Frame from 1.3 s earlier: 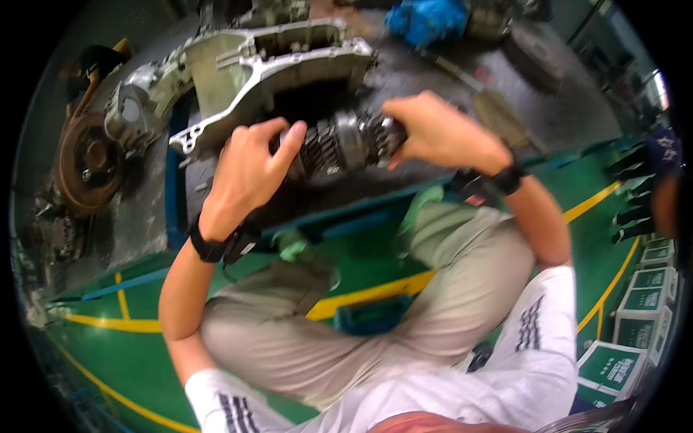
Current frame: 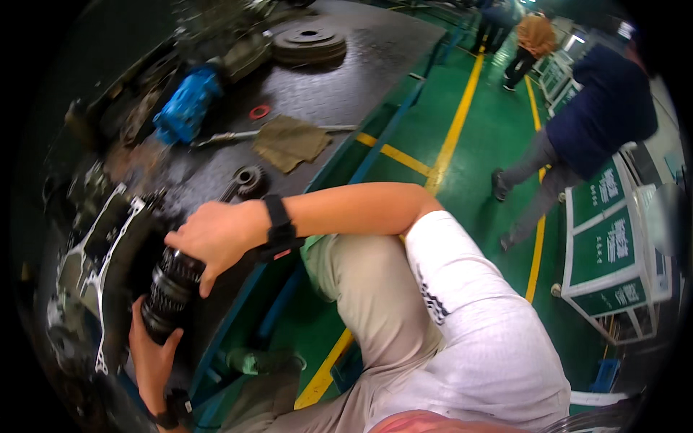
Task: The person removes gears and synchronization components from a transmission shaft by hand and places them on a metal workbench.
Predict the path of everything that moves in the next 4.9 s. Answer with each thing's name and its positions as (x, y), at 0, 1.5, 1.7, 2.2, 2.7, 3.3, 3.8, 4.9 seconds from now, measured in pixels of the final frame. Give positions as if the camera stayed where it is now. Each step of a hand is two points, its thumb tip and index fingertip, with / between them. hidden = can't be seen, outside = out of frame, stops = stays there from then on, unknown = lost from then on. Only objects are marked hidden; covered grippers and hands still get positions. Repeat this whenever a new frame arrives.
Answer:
left hand: (177, 335)/(144, 297) (162, 333)/(126, 290) (170, 337)/(134, 284) (164, 327)/(134, 282) (160, 317)/(138, 274) (168, 324)/(140, 273) (168, 323)/(140, 274) (177, 320)/(148, 273)
right hand: (211, 292)/(181, 243) (199, 277)/(181, 241) (197, 286)/(167, 241) (182, 302)/(145, 264) (180, 304)/(150, 264) (186, 302)/(151, 249) (196, 276)/(175, 243) (197, 236)/(185, 246)

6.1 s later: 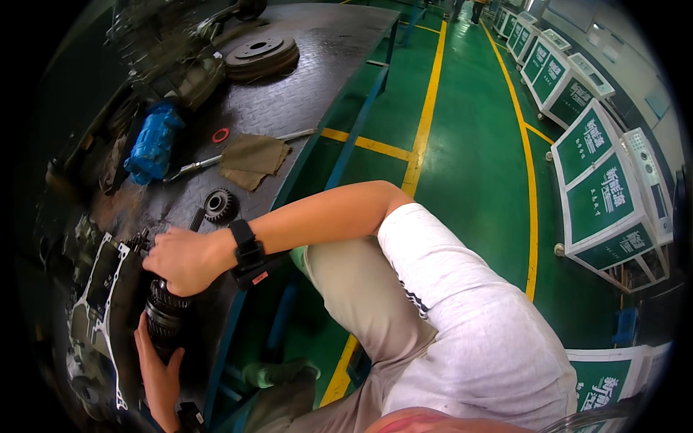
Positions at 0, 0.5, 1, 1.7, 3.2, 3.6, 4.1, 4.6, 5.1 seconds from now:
left hand: (176, 356)/(143, 312) (172, 357)/(134, 318) (192, 336)/(155, 303) (191, 332)/(153, 297) (177, 338)/(145, 302) (180, 343)/(146, 305) (177, 351)/(143, 312) (182, 352)/(144, 314) (186, 348)/(148, 325)
right hand: (173, 283)/(163, 275) (158, 288)/(149, 288) (199, 223)/(187, 231) (187, 227)/(163, 236) (190, 263)/(150, 253) (180, 257)/(170, 263) (173, 280)/(165, 281) (192, 314)/(164, 281) (187, 306)/(150, 272)

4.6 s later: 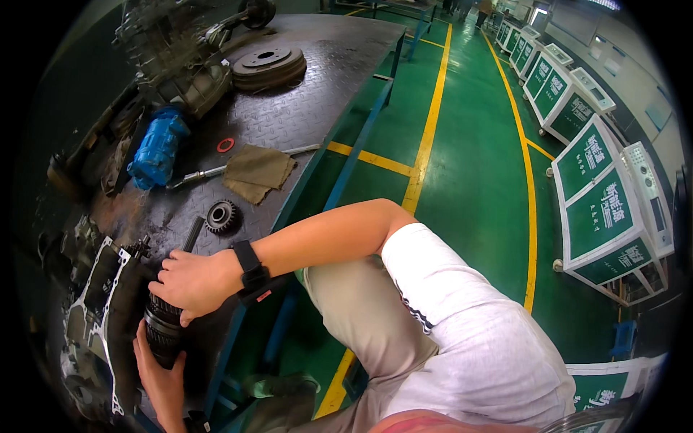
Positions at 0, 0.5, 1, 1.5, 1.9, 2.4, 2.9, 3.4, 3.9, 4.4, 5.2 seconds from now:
steel transmission shaft with gears: (165, 319) (162, 331) (163, 327) (163, 328) (163, 326) (163, 331) (159, 333) (161, 324) (157, 323) (156, 322) (160, 327)
left hand: (178, 361)/(141, 321) (183, 357)/(145, 332) (185, 353)/(146, 330) (180, 352)/(145, 330) (181, 353)/(145, 329) (178, 354)/(144, 332) (171, 362)/(138, 332) (167, 359)/(135, 325) (156, 371)/(131, 349) (155, 371)/(129, 349) (167, 368)/(140, 352)
right hand: (190, 324)/(163, 289) (186, 317)/(149, 281) (193, 329)/(144, 306) (190, 324)/(145, 302) (190, 324)/(147, 298) (188, 326)/(147, 301) (182, 340)/(147, 312) (185, 340)/(147, 306) (191, 332)/(141, 286) (189, 322)/(146, 279) (191, 297)/(149, 275)

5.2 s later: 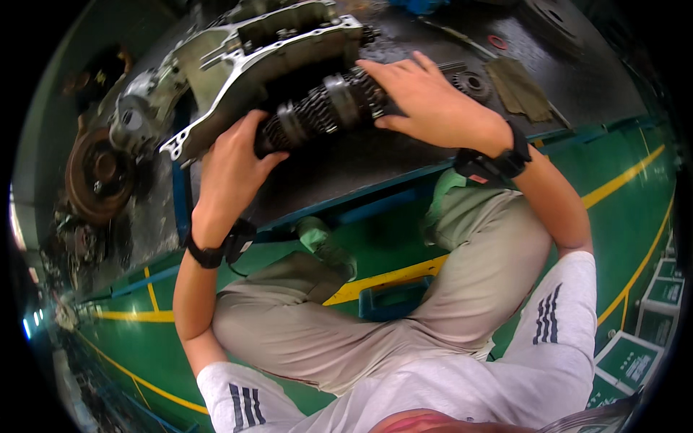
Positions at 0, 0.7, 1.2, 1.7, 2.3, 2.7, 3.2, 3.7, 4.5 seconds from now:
steel transmission shaft with gears: (319, 111) (329, 110) (342, 104) (353, 97) (312, 102) (309, 106) (334, 106) (332, 111) (340, 104)
left hand: (279, 153)/(263, 117) (281, 155)/(260, 123) (294, 154)/(275, 124) (296, 149)/(279, 119) (222, 166)/(221, 152) (211, 163)/(213, 154) (209, 167)/(212, 169) (222, 171)/(227, 174) (229, 167)/(229, 161)
right hand: (383, 117)/(362, 61) (398, 117)/(383, 59) (391, 123)/(381, 70) (439, 92)/(419, 60) (411, 84)/(417, 70) (420, 84)/(412, 70) (449, 86)/(436, 69) (445, 88)/(436, 72) (444, 94)/(430, 67)

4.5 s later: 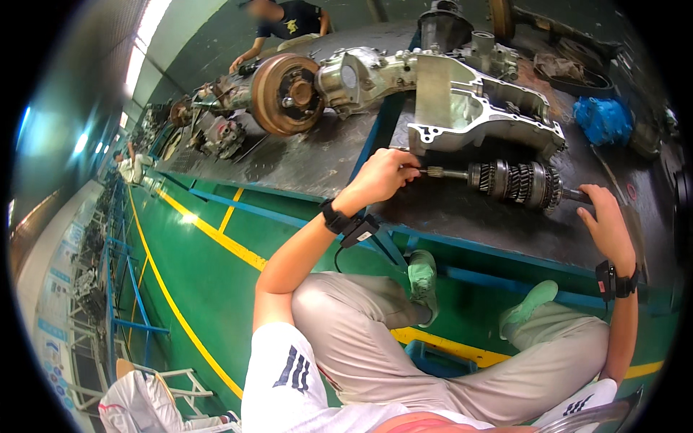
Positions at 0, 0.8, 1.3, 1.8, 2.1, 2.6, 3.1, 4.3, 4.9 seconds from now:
left hand: (413, 173)/(414, 169) (426, 99)/(528, 92) (459, 64)/(557, 87) (499, 169)/(542, 158) (517, 265)/(534, 261) (515, 320)/(552, 247) (487, 312)/(521, 279) (476, 333)/(528, 283) (463, 326)/(527, 288)
right hand: (582, 216)/(583, 191) (667, 165)/(595, 97) (657, 164)/(565, 99) (548, 194)/(539, 176) (510, 286)/(509, 278) (514, 290)/(508, 288) (489, 293)/(479, 296) (477, 293)/(477, 293) (446, 304)/(456, 303)

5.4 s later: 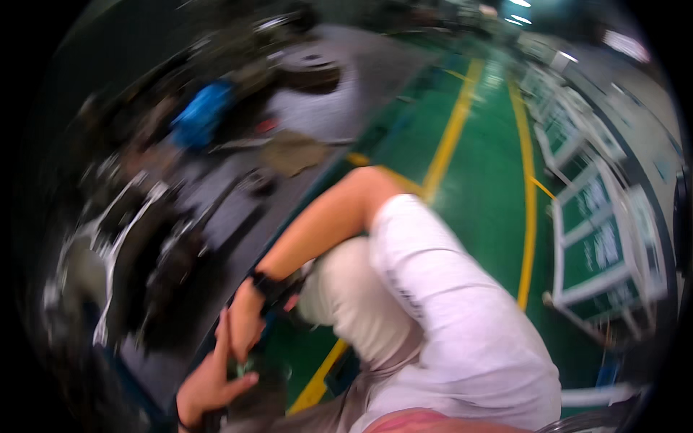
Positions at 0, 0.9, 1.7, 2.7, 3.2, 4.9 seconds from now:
left hand: (258, 379)/(225, 313) (282, 310)/(270, 271) (286, 312)/(274, 267) (306, 294)/(292, 259) (319, 294)/(303, 258) (281, 315)/(288, 289)
right hand: (239, 358)/(249, 345) (280, 280)/(275, 283) (280, 286)/(280, 288) (298, 285)/(293, 287) (302, 284)/(299, 283) (288, 305)/(285, 293)

